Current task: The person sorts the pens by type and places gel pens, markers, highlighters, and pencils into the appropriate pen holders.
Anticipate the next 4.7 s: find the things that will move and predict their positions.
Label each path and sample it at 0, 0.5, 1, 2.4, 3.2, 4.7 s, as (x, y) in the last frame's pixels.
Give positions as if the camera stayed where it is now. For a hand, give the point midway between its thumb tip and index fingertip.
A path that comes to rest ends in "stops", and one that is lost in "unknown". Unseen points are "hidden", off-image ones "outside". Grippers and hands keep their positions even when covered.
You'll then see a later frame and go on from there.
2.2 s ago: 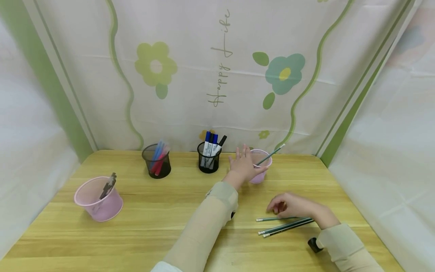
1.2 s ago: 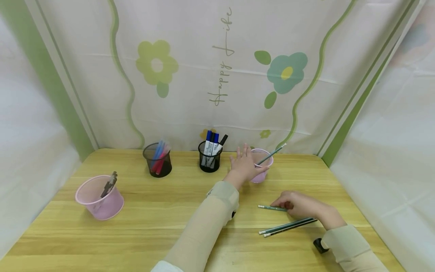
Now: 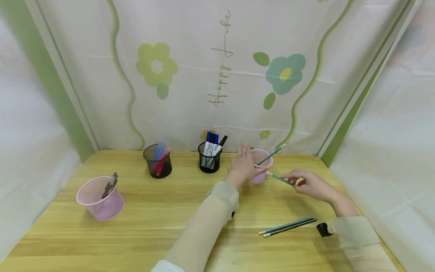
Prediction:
green pencil with white eraser: (285, 181) (287, 166) (292, 153) (280, 143) (270, 154) (270, 156)
right hand: (288, 184) (291, 168) (294, 150) (283, 141) (282, 147) (277, 165)

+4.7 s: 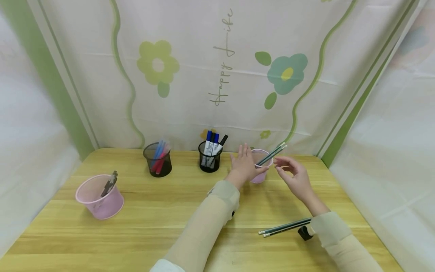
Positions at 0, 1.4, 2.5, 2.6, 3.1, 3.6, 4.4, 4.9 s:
green pencil with white eraser: (285, 225) (285, 225) (283, 224) (283, 224) (283, 217) (283, 213) (289, 190) (292, 166)
right hand: (278, 165) (277, 222) (281, 226) (281, 225) (285, 220) (285, 216) (295, 193) (299, 170)

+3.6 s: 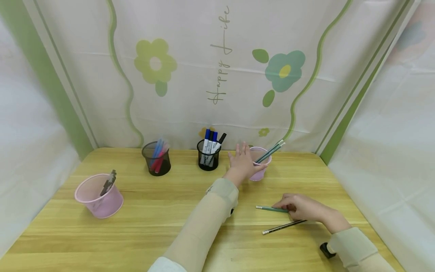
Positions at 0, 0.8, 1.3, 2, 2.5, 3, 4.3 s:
green pencil with white eraser: (281, 210) (287, 187) (290, 163) (284, 142) (282, 128) (279, 141) (270, 153)
right hand: (283, 213) (293, 191) (297, 168) (286, 142) (280, 133) (278, 143) (277, 151)

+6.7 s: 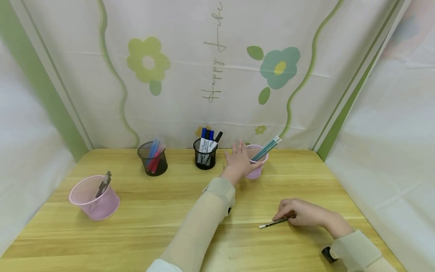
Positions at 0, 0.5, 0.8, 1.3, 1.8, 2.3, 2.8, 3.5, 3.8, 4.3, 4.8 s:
black pencil with white eraser: (284, 220) (284, 218) (285, 210) (285, 199) (286, 181) (291, 167) (290, 145) (282, 140) (276, 145) (267, 152) (267, 152)
right hand: (283, 223) (282, 221) (284, 215) (287, 201) (289, 183) (290, 165) (291, 142) (285, 139) (279, 144) (280, 146) (274, 147)

